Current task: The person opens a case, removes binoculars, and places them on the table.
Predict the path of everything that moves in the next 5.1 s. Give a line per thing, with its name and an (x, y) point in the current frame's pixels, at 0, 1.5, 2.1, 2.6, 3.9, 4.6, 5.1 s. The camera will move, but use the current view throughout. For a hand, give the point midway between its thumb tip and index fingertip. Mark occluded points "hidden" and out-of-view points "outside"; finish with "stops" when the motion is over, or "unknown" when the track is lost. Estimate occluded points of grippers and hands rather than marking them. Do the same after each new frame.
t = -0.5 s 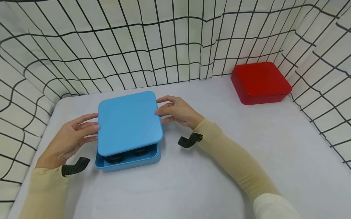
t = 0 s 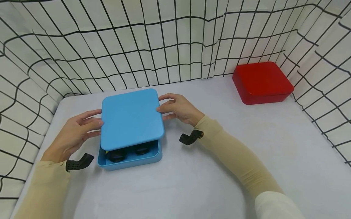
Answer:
blue square lid: (132, 119) (130, 99) (131, 92) (132, 90) (133, 93) (135, 97) (135, 100)
left hand: (97, 117) (99, 95) (99, 89) (101, 87) (105, 91) (106, 96) (108, 101)
right hand: (151, 104) (149, 88) (149, 83) (149, 81) (149, 85) (149, 89) (150, 92)

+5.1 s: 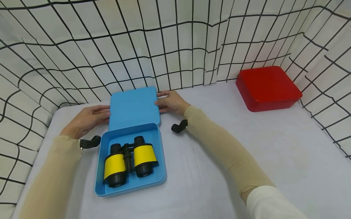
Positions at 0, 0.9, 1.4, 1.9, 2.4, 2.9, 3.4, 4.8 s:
left hand: (105, 110) (108, 112) (105, 113) (99, 122) (98, 129) (97, 138) (97, 146) (95, 149)
right hand: (150, 99) (151, 104) (152, 105) (151, 106) (151, 108) (147, 109) (141, 112) (130, 131)

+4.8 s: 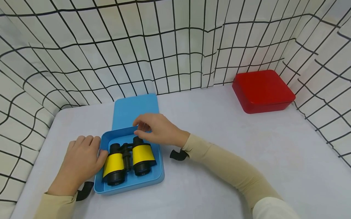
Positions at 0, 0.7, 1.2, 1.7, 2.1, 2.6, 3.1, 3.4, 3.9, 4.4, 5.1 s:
right hand: (129, 130) (124, 139) (123, 149) (122, 156) (121, 157) (119, 159) stops

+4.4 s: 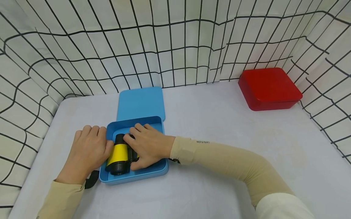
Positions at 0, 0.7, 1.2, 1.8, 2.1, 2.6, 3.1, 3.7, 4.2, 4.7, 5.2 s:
yellow and black binoculars: (132, 151) (133, 152) (133, 151) (134, 147) (136, 144) (136, 142) (138, 139) (142, 139) (146, 139) (149, 139) (160, 135)
right hand: (123, 153) (124, 153) (123, 152) (124, 148) (125, 145) (125, 143) (126, 141) (130, 140) (133, 140) (138, 139) (149, 134)

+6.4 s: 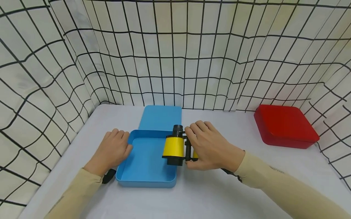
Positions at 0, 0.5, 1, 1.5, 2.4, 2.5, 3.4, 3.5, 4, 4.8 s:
yellow and black binoculars: (189, 147) (193, 149) (196, 149) (199, 150) (205, 155) (205, 156) (202, 162) stops
right hand: (179, 145) (184, 148) (188, 148) (191, 149) (196, 153) (196, 153) (193, 159) stops

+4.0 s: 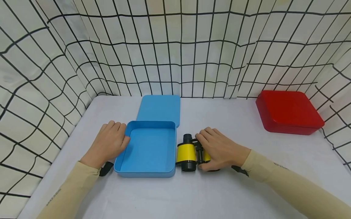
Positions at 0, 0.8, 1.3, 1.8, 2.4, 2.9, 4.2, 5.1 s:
left hand: (117, 135) (117, 135) (116, 134) (123, 126) (141, 107) (174, 97) (222, 99) (240, 108)
right hand: (190, 151) (190, 150) (188, 149) (200, 135) (231, 121) (257, 112) (292, 108) (296, 113)

